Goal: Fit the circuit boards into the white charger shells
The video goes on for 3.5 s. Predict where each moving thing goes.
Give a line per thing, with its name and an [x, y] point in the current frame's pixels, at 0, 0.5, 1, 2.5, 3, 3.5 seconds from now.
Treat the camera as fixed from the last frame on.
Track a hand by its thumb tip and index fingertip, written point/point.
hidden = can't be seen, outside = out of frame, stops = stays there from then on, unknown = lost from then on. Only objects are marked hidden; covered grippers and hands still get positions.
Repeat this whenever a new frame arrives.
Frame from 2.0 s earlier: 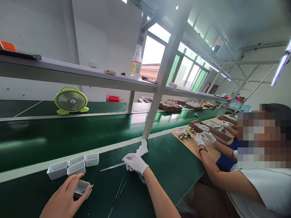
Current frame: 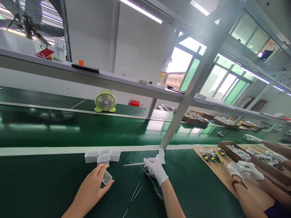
metal tweezers: [135, 164] [135, 164] [136, 164] [133, 162] [134, 160] [135, 158]

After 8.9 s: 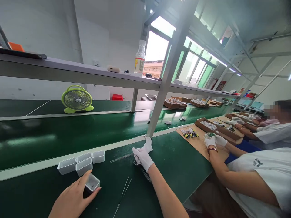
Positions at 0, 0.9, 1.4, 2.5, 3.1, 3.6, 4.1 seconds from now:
white charger shell: [92, 183] [95, 181] [96, 183] [107, 187] [101, 191] [94, 189] [104, 193]
circuit board with white plug cap: [149, 122] [149, 122] [149, 122] [119, 124] [104, 135] [98, 168] [94, 189]
metal tweezers: [122, 157] [125, 150] [117, 161] [111, 173] stops
left hand: [96, 187]/[91, 172] [98, 187]/[94, 173] [99, 187]/[96, 174] [109, 196]/[108, 176] [104, 201]/[103, 180] [106, 194]/[99, 178] [112, 207]/[97, 201]
right hand: [131, 146]/[135, 154] [133, 147]/[137, 155] [130, 150]/[134, 158] [120, 126]/[122, 124] [115, 135]/[116, 131] [125, 154]/[122, 153] [133, 170]/[121, 171]

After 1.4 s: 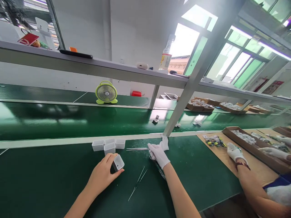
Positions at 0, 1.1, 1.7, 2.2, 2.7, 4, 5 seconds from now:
white charger shell: [118, 163] [126, 169] [122, 170] [118, 167] [126, 172] [124, 180] [130, 172]
circuit board with white plug cap: [156, 120] [142, 118] [134, 125] [142, 149] [140, 167] hidden [121, 170]
metal tweezers: [138, 149] [131, 158] stops
left hand: [121, 167]/[118, 156] [127, 177]/[127, 160] [124, 179]/[124, 162] [128, 174]/[121, 159] [132, 185]/[121, 177] [129, 184]/[117, 186] [127, 186]/[126, 171]
right hand: [148, 143]/[150, 152] [139, 120]/[141, 118] [134, 127]/[136, 123] [145, 145]/[141, 144] [152, 161]/[141, 159] unknown

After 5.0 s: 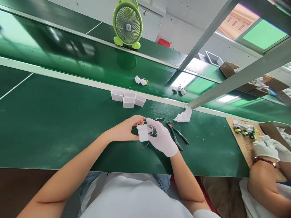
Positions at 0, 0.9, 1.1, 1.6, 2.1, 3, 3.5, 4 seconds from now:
white charger shell: [147, 130] [142, 127] [143, 128] [140, 130] [136, 129] [148, 134] [150, 135] [143, 130]
circuit board with white plug cap: [145, 131] [141, 125] [142, 126] [140, 127] [137, 126] [143, 122] [148, 121] [144, 126]
left hand: [143, 141]/[143, 128] [145, 125]/[142, 119] [147, 135]/[147, 120] [142, 125]/[139, 104] [128, 117]/[132, 104] [149, 144]/[148, 123] [149, 146]/[149, 126] [132, 130]/[133, 117]
right hand: [147, 133]/[145, 120] [140, 130]/[141, 126] [142, 130]/[140, 127] [145, 131]/[142, 129] [143, 130]/[140, 127] [152, 130]/[147, 123] [156, 130]/[152, 124] [150, 133]/[146, 131]

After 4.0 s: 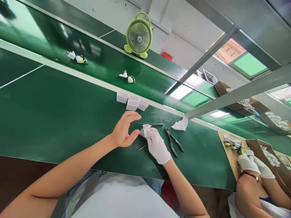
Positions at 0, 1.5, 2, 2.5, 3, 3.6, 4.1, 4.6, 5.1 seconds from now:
white charger shell: [145, 133] [168, 162] [164, 156] [165, 154] [171, 99] [131, 88] stops
circuit board with white plug cap: [147, 128] [156, 156] [151, 155] [154, 155] [175, 93] [134, 78] stops
metal tweezers: [153, 124] [153, 124] [153, 124] [153, 124] [153, 124] [153, 124] [153, 124] [154, 127] [147, 121]
left hand: [138, 130]/[142, 118] [143, 166]/[151, 142] [139, 162]/[145, 146] [140, 164]/[143, 139] [142, 126]/[143, 115] [127, 112]/[128, 106] [124, 108]/[125, 104] [126, 108]/[125, 104] [127, 110]/[128, 106]
right hand: [149, 136]/[146, 135] [151, 159]/[171, 160] [152, 153]/[146, 145] [155, 152]/[150, 148] [164, 93]/[168, 91] [147, 134]/[143, 127] [152, 134]/[145, 128] [151, 129]/[146, 125] [158, 131]/[147, 124]

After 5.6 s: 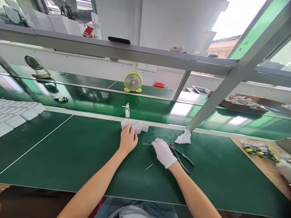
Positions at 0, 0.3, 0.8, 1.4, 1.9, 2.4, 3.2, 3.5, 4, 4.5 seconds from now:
metal tweezers: [148, 144] [157, 136] [155, 131] [148, 154] [148, 158] [151, 160] [150, 154] [152, 149] [154, 146] [155, 143]
right hand: [160, 147]/[154, 147] [159, 140]/[156, 139] [158, 139]/[155, 139] [155, 153]/[157, 157] [156, 155]/[159, 160] [157, 156]/[158, 160] [158, 152]/[159, 156] [157, 148]/[159, 150] [159, 146]/[158, 144] [163, 145]/[162, 147]

